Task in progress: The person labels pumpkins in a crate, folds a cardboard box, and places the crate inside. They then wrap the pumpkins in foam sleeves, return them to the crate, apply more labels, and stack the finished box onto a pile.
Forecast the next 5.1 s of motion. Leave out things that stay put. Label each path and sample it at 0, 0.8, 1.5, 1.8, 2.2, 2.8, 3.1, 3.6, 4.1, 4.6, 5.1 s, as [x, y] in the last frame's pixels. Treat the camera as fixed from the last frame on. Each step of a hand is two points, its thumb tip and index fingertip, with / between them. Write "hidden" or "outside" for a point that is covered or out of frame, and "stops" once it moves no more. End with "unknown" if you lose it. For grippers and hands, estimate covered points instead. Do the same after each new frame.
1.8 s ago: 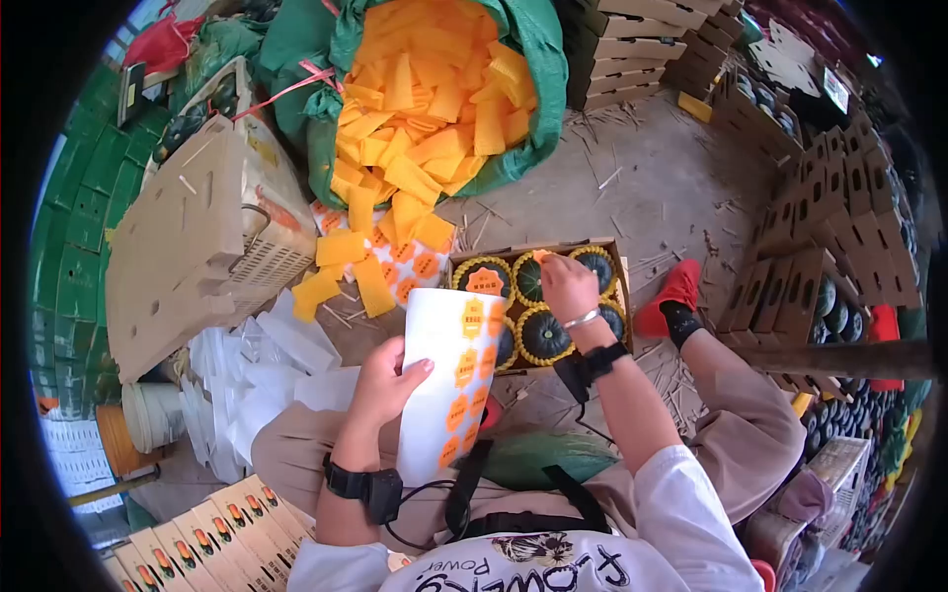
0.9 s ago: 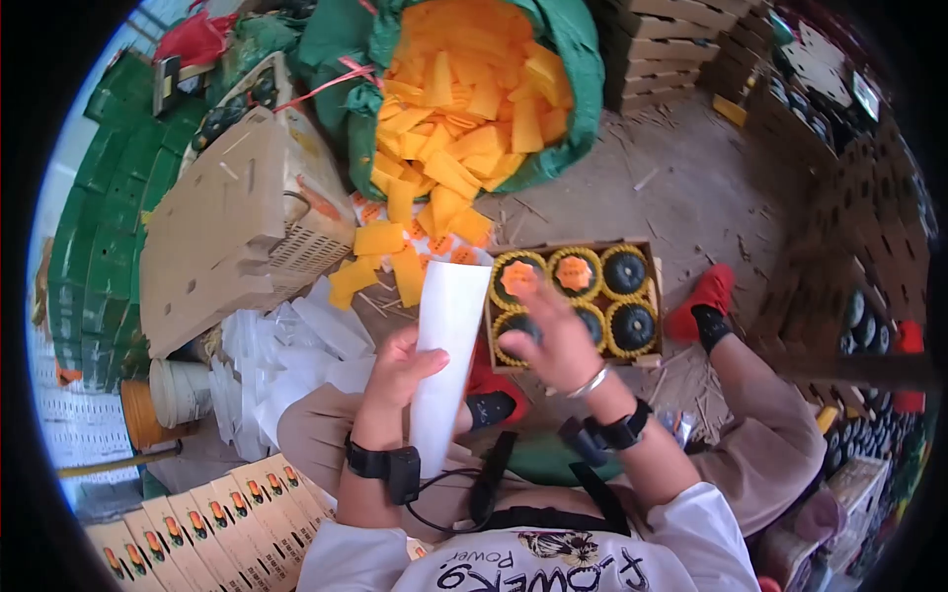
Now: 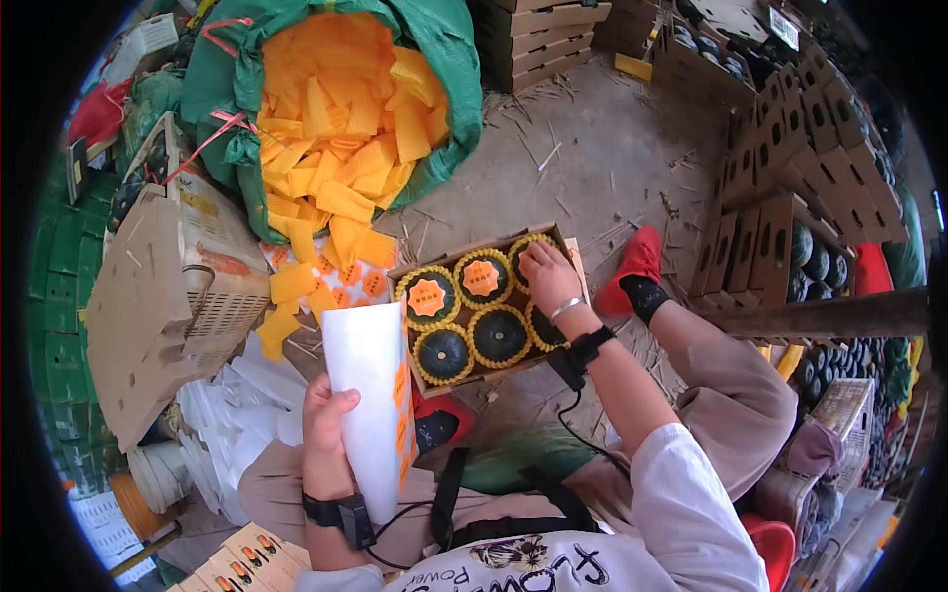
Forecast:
white sheet of orange stickers: [372, 400] [397, 408] [376, 375] [376, 372] [380, 381] [357, 366] [345, 386] [339, 373] [344, 376] [330, 373] [351, 381]
orange sticker label: hidden hidden hidden hidden hidden [517, 328] [492, 327] [498, 332] stops
orange sticker label: hidden hidden hidden hidden hidden [388, 427] [405, 419] [402, 418] [382, 404] [396, 409] [407, 413]
left hand: [352, 396]/[359, 373] [394, 434]/[391, 394] [369, 420]/[374, 389] [372, 406]/[376, 382] [390, 430]/[391, 395] [323, 423]/[329, 395] [331, 421]/[334, 389] [331, 413]/[331, 378] [363, 413]/[366, 393] [381, 425]/[381, 417] [382, 422]/[382, 414]
right hand: [522, 273]/[521, 256] [413, 417]/[420, 396] [545, 333]/[553, 326] [539, 328]/[548, 299] [413, 445]/[417, 406] [511, 329]/[517, 333] [479, 346]/[491, 337] [414, 484]/[400, 397] [391, 450]/[388, 397] [386, 444]/[375, 422] [411, 418]/[412, 418]

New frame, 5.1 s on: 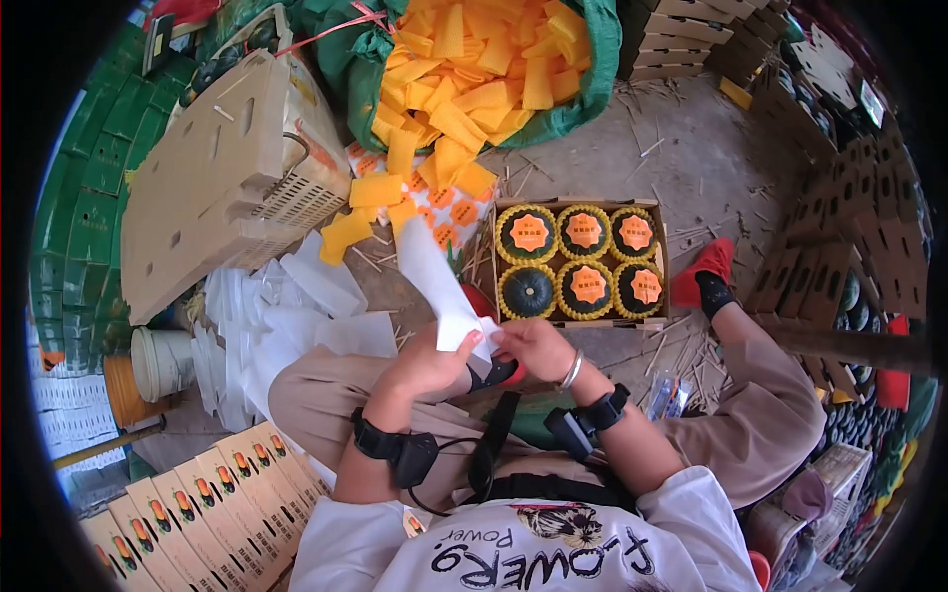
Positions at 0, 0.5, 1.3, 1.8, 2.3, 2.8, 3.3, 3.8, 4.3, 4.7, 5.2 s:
white sheet of orange stickers: [441, 289] [393, 238] [400, 192] stops
orange sticker label: [487, 337] [528, 284] [529, 289] [529, 289] [529, 289] [529, 289] hidden hidden hidden hidden hidden
printed cardboard box lid: [203, 181] [203, 181] [203, 181] [203, 181] [185, 194] [187, 183] [320, 386] [375, 455] [258, 306] [368, 366] [349, 406]
left hand: [473, 335]/[469, 328] [389, 251]/[391, 243] [382, 240]/[402, 237] [251, 192]/[232, 168] [240, 248]/[230, 220] unknown
right hand: [499, 339]/[497, 340] [523, 305]/[525, 302] [564, 298]/[563, 264] [631, 285]/[641, 257] [632, 293]/[647, 262] [630, 299]/[640, 276] [452, 399]/[453, 343] [565, 578]/[577, 546] [449, 563]/[419, 578] [464, 583]/[431, 552] [217, 304]/[207, 107]

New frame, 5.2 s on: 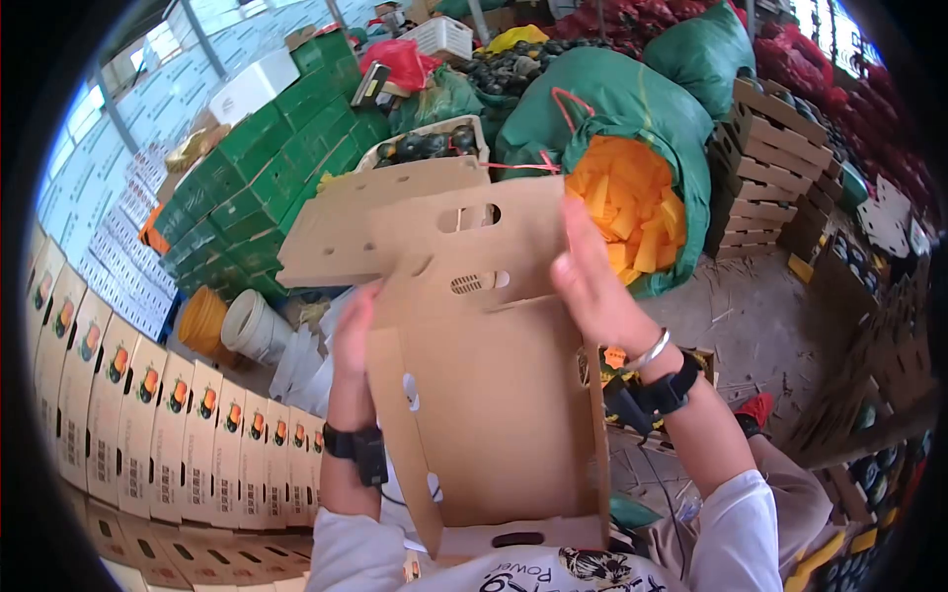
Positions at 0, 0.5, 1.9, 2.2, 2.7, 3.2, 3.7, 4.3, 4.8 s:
printed cardboard box lid: [489, 385] [507, 443] [640, 379] [648, 381] [657, 393] stops
cardboard crate of green pumpkins: hidden hidden [867, 429] [867, 429] [867, 429] [867, 429] [867, 429] [866, 428] [822, 350]
small dark green pumpkin: hidden hidden hidden hidden hidden hidden hidden [836, 407] [773, 345]
striped green pumpkin: hidden hidden hidden hidden hidden hidden hidden [870, 383] [802, 310]
small dark green pumpkin: hidden hidden hidden hidden hidden hidden hidden [849, 440] [813, 372]
left hand: [376, 297]/[394, 285] [447, 382]/[443, 337] [590, 379]/[592, 396] [596, 388]/[595, 376] [633, 377]/[628, 372] [628, 371]/[611, 349] [708, 381]/[702, 353] [834, 413]/[822, 412] [770, 363]/[759, 351]
right hand: [561, 255]/[565, 209] [562, 354]/[555, 321] [702, 394]/[688, 400] [719, 388]/[729, 383] [713, 415]/[710, 404] [710, 388]/[731, 380] [903, 458]/[895, 449] [852, 500]/[857, 495] [862, 458]/[866, 446]

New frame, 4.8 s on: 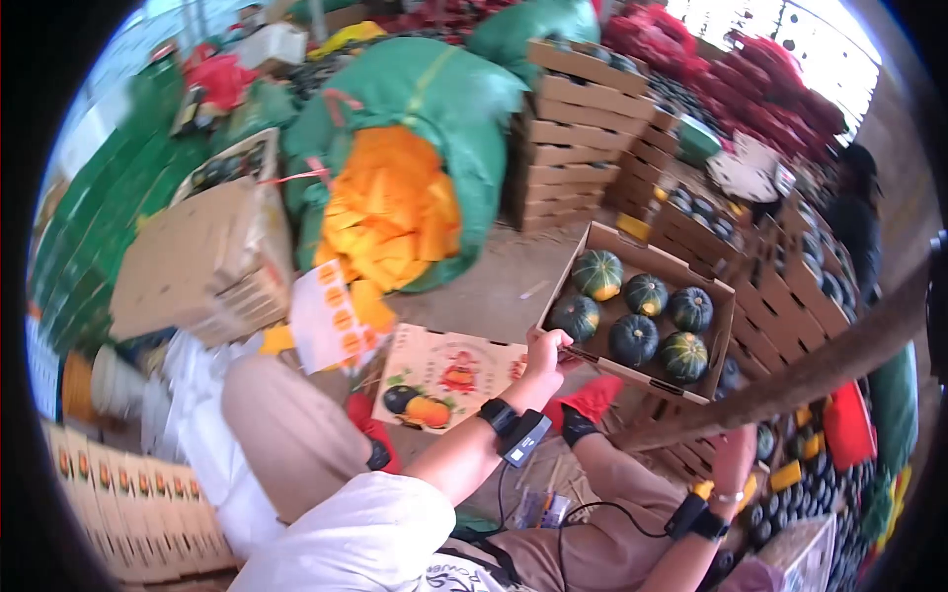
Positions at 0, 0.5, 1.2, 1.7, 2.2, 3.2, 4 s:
cardboard crate of green pumpkins: [637, 314] [434, 373] [454, 371] stops
small dark green pumpkin: [573, 317] [394, 386] stops
striped green pumpkin: [597, 274] [387, 345] [405, 342] stops
small dark green pumpkin: [633, 339] [440, 396] [445, 390] stops
bunch of yellow foam sleeves: hidden [398, 173] [398, 173] [398, 173] [385, 213] [375, 209] [380, 226]
left hand: [565, 340]/[555, 326] [390, 398]/[384, 397] [376, 346]/[378, 344] [454, 155]/[451, 129] [406, 225]/[410, 218] [381, 181]/[380, 167] [368, 224]/[374, 207]
right hand: [728, 427]/[731, 412] [495, 406]/[515, 382] [539, 428]/[528, 431] [497, 357]/[503, 353] [497, 351]/[501, 351] [494, 351]/[495, 354] [472, 375]/[476, 367]

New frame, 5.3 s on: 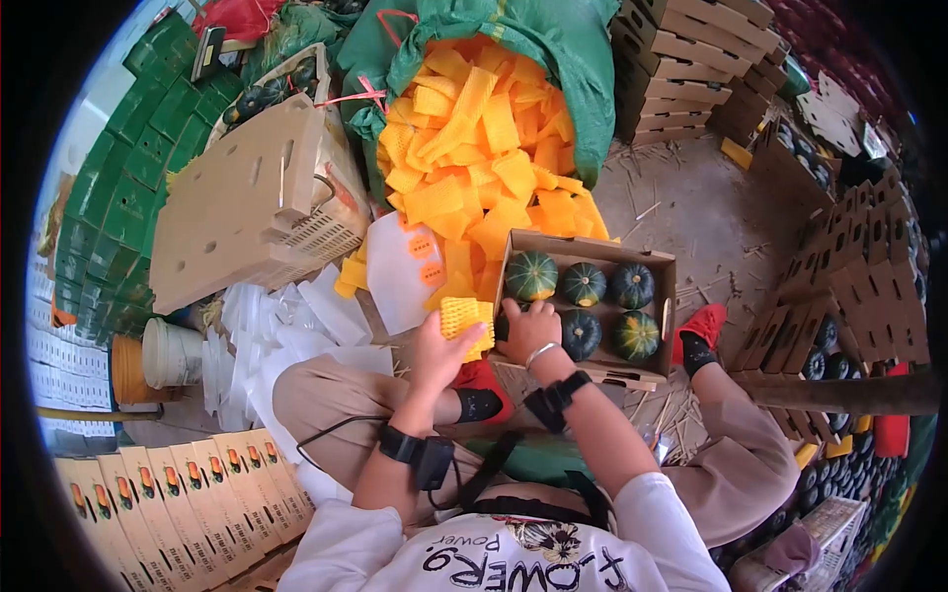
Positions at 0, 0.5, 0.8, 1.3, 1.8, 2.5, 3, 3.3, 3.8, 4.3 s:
small dark green pumpkin: [517, 323] [529, 367] [532, 384] [536, 380] [528, 375] [534, 327] [520, 321] stops
striped green pumpkin: [530, 275] [530, 275] [530, 275] [530, 275] [530, 275] [530, 275] [530, 275] [530, 275] [530, 275] [537, 256]
yellow foam net sleeve: [467, 324] [511, 338] [523, 345] [512, 349] [525, 345] [549, 327] [503, 303] [523, 305] stops
yellow foam net sleeve: hidden hidden hidden hidden hidden hidden hidden [495, 379] [518, 351] [443, 276]
left hand: [472, 322]/[465, 313] [516, 372]/[512, 336] [517, 389]/[526, 349] [527, 399]/[529, 343] [522, 389]/[514, 338] [542, 344]/[545, 309] [462, 299]/[458, 281] [501, 335]/[505, 318] [505, 364]/[502, 337] [457, 291]/[450, 266]
right hand: [507, 337]/[517, 301] [559, 342]/[547, 339] [570, 347]/[550, 352] [577, 356]/[563, 351] [570, 359]/[559, 342] [559, 315]/[552, 301] [518, 347]/[524, 293] [520, 361]/[532, 318] [548, 368]/[547, 357] [521, 264]/[536, 235]

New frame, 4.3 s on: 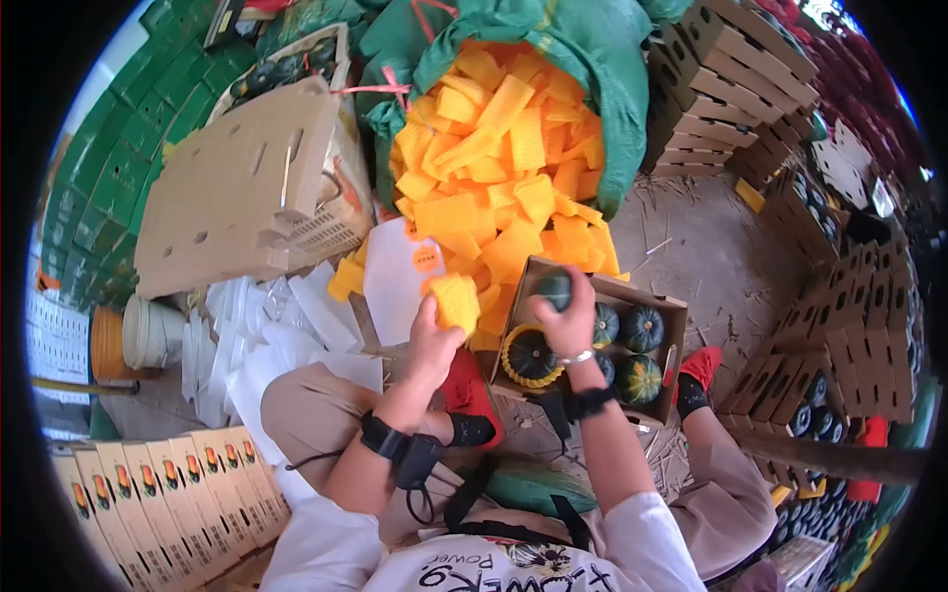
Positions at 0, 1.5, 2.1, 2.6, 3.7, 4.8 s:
small dark green pumpkin: [600, 369] [600, 369] [600, 369] [600, 369] [600, 369] [565, 426]
yellow foam net sleeve: [453, 302] [572, 304] [539, 282] [554, 279] stops
yellow foam net sleeve: hidden hidden hidden hidden [564, 425] [592, 408]
left hand: [470, 324]/[463, 295] [563, 326]/[580, 293] [506, 251]/[500, 242] [504, 265]/[496, 256] [565, 429]/[574, 411] [574, 453]/[564, 392]
right hand: [540, 302]/[558, 271] [522, 388]/[536, 341] [546, 333]/[551, 291] [566, 464]/[572, 438] [581, 422]/[589, 404] [621, 414]/[592, 399]

